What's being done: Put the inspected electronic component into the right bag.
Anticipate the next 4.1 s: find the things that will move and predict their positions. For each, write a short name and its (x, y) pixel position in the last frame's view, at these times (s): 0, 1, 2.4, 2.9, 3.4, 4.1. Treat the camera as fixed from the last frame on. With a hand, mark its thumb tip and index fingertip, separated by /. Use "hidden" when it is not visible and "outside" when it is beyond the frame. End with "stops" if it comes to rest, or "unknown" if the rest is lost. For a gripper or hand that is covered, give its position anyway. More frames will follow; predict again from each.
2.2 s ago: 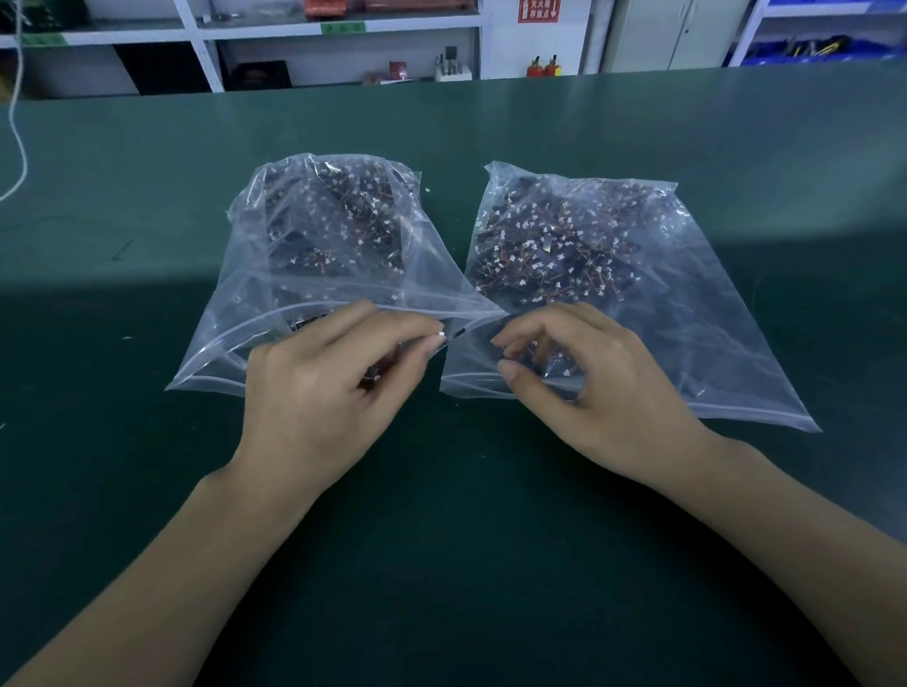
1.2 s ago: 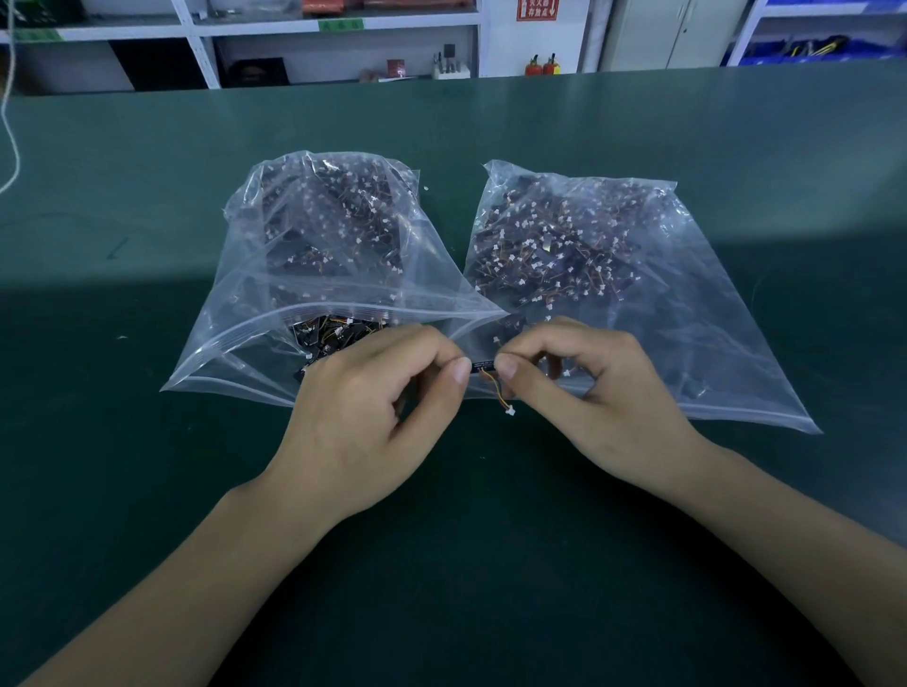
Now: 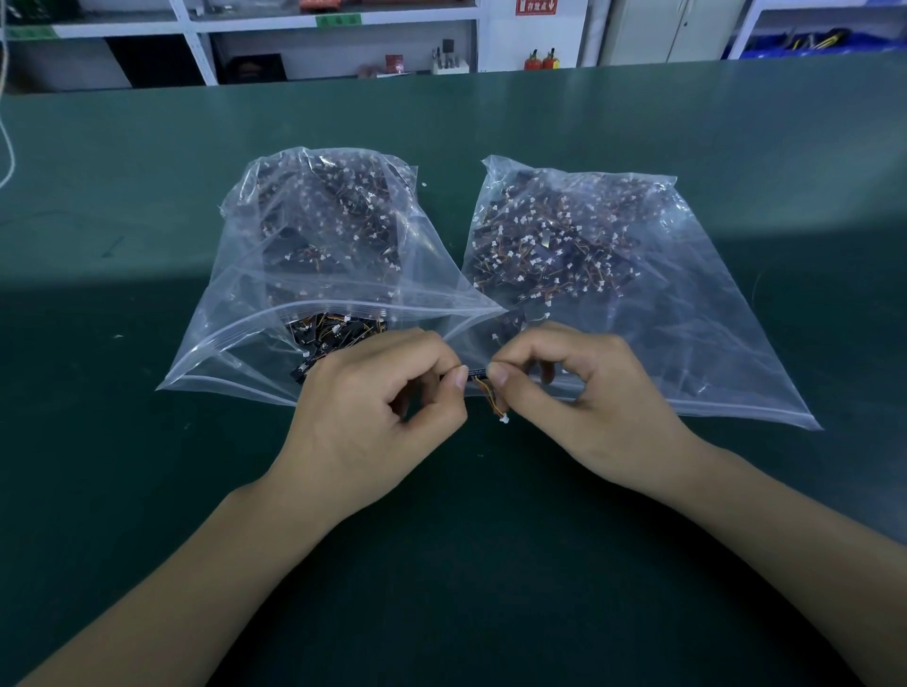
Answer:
small black wired circuit board: (478, 380) (521, 385) hidden hidden hidden hidden
small black wired circuit board: hidden hidden hidden hidden (454, 336) (477, 363)
left hand: (449, 368)/(438, 394) (481, 385)/(481, 379) (367, 380)/(382, 361) (374, 365)/(376, 365) (414, 329)/(421, 327) (455, 360)/(455, 374)
right hand: (492, 371)/(497, 397) (551, 363)/(525, 333) (525, 387)/(507, 363) (519, 393)/(504, 360) (519, 340)/(500, 335) (494, 367)/(493, 376)

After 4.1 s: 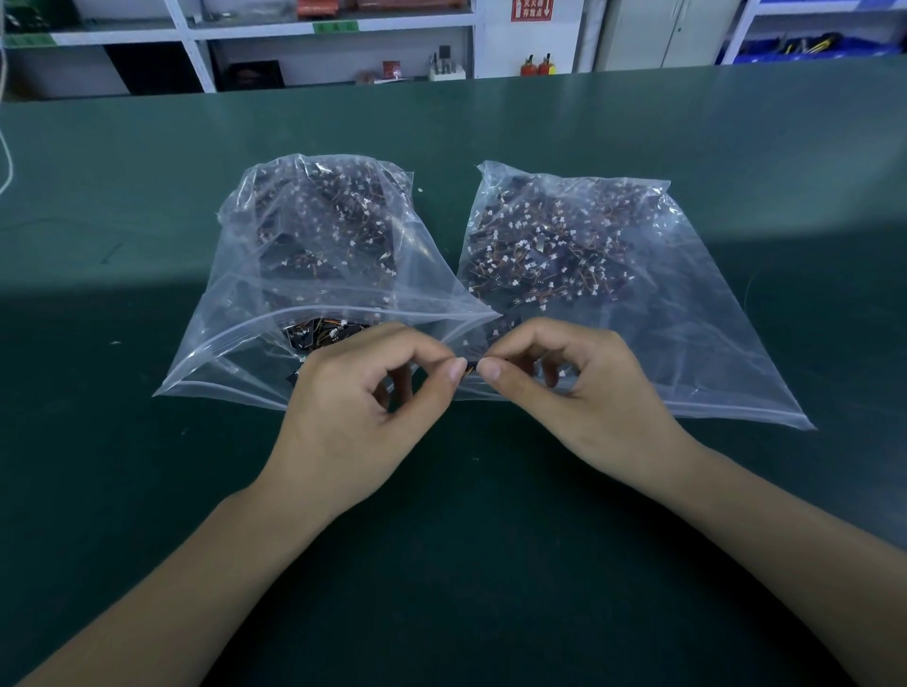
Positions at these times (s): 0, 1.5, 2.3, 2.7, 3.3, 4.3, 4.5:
small black wired circuit board: (472, 367) (472, 347) (506, 390) (504, 373) hidden hidden hidden
left hand: (450, 365)/(450, 379) (437, 355)/(446, 358) (479, 389)/(481, 382) (477, 371)/(477, 378) (471, 379)/(488, 373) (382, 373)/(367, 377) (374, 366)/(356, 370)
right hand: (489, 371)/(488, 380) (492, 398)/(488, 356) (535, 351)/(518, 337) (529, 350)/(521, 339) (529, 358)/(519, 348) (515, 394)/(490, 362) (505, 395)/(489, 356)

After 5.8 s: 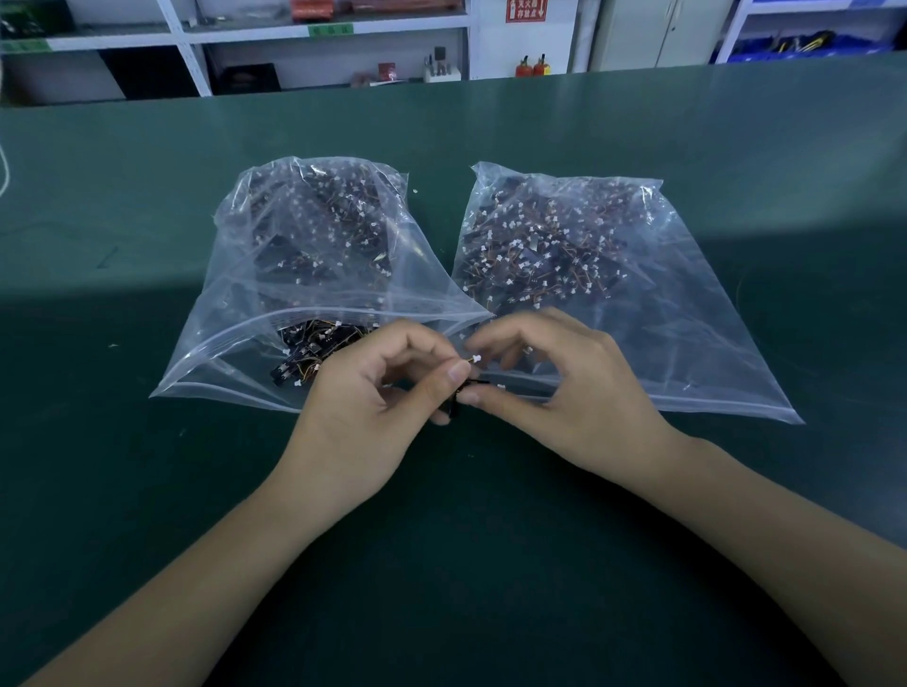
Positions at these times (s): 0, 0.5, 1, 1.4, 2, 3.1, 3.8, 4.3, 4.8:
small black wired circuit board: (456, 388) (454, 388) (464, 375) (482, 400) (442, 313) (469, 354) (472, 356) (476, 359) (472, 346)
small black wired circuit board: (478, 382) (467, 381) (454, 365) (477, 343) (499, 318) (501, 345) (505, 345) (507, 346) (536, 336)
left hand: (458, 370)/(458, 374) (443, 354)/(446, 366) (463, 383)/(457, 335) (478, 403)/(475, 336) (408, 315)/(405, 297) (449, 359)/(446, 361) (452, 368)/(452, 374) (456, 369)/(454, 378) (430, 351)/(441, 344)
right hand: (464, 395)/(473, 353) (475, 387)/(480, 379) (487, 375)/(492, 366) (496, 355)/(492, 341) (515, 342)/(479, 295) (490, 359)/(479, 359) (493, 358)/(486, 360) (496, 360)/(489, 363) (505, 364)/(515, 337)

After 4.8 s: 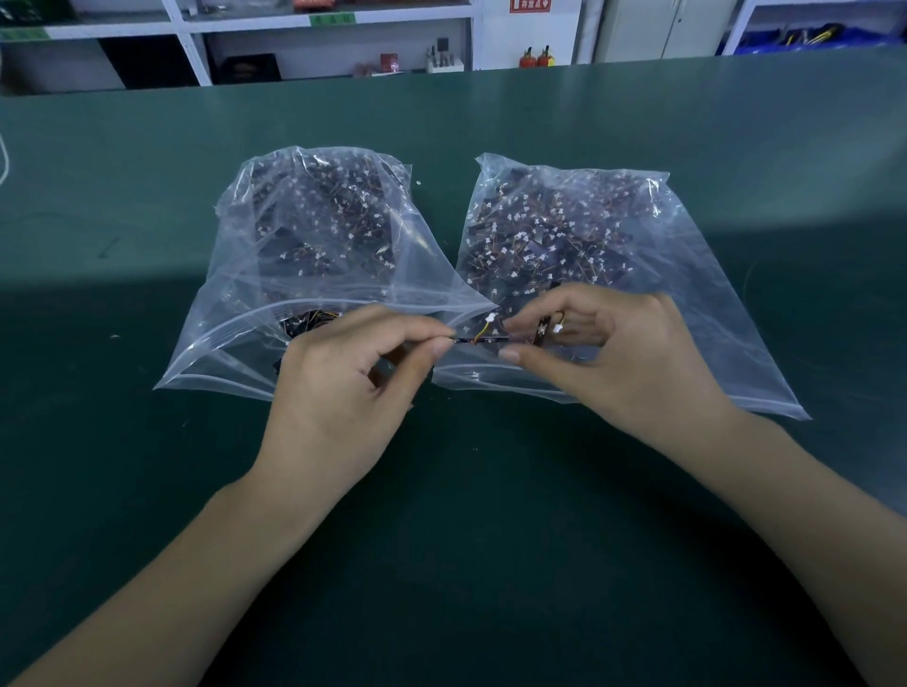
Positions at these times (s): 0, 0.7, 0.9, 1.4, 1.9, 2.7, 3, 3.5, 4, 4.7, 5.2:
small black wired circuit board: (478, 339) (489, 369) (489, 356) hidden hidden hidden hidden hidden hidden hidden hidden
small black wired circuit board: (543, 329) (546, 337) (545, 335) (495, 326) (467, 340) (448, 332) (459, 338) (460, 344) (461, 339) (496, 362) hidden
left hand: (435, 343)/(446, 336) (450, 359)/(450, 369) (437, 347)/(445, 366) (463, 336)/(446, 355) (456, 334)/(466, 363) (428, 330)/(429, 358) (436, 341)/(431, 369) (438, 346)/(433, 371) (427, 340)/(425, 366) (465, 347)/(462, 350) (487, 381)/(486, 386)
right hand: (511, 357)/(521, 329) (543, 345)/(532, 334) (535, 347)/(527, 332) (537, 361)/(487, 300) (492, 366)/(462, 299) (470, 322)/(453, 333) (483, 328)/(472, 349) (480, 333)/(475, 355) (479, 351)/(474, 341) (522, 351)/(501, 330) (520, 357)/(499, 334)

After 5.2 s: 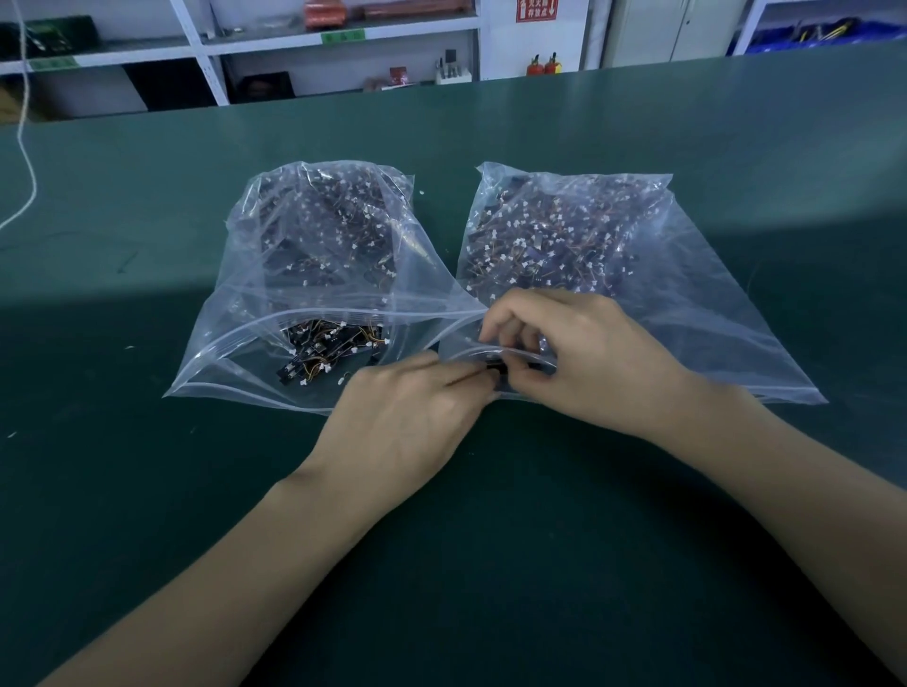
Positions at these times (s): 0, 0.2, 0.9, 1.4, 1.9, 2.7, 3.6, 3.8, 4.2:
small black wired circuit board: hidden hidden hidden (441, 354) (439, 351) (450, 359) (467, 354) (481, 369) (489, 375)
left hand: (483, 386)/(482, 391) (495, 391)/(498, 370) (374, 369)/(349, 373) (424, 364)/(415, 364) (441, 357)/(434, 348) (431, 362)/(429, 390) (433, 359)/(443, 351) (449, 370)/(449, 367) (458, 375)/(460, 370)
right hand: (516, 362)/(494, 340) (514, 366)/(490, 343) (495, 374)/(482, 366) (469, 344)/(486, 379) (469, 347)/(468, 367) (468, 355)/(469, 372) (501, 388)/(477, 349) (509, 386)/(481, 350) (507, 361)/(484, 342)

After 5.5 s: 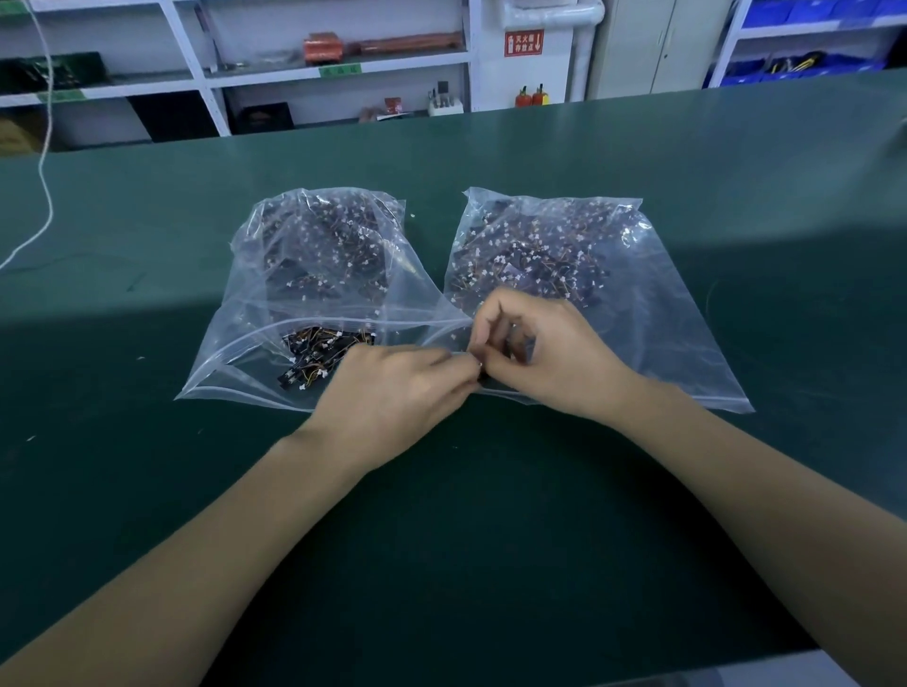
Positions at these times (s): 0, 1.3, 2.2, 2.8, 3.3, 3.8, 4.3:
small black wired circuit board: hidden hidden (430, 333) (441, 326) (440, 351) (440, 358) (442, 361)
left hand: (463, 373)/(447, 381) (373, 363)/(370, 351) (408, 333)/(411, 328) (417, 336)/(419, 340) (424, 343)/(426, 364) (425, 350)/(424, 367) (424, 354)/(422, 372)
right hand: (483, 355)/(484, 347) (481, 374)/(461, 373) (468, 327)/(449, 354) (460, 346)/(458, 356) (456, 357)/(459, 369) (456, 363)/(457, 371) (455, 367)/(458, 374)

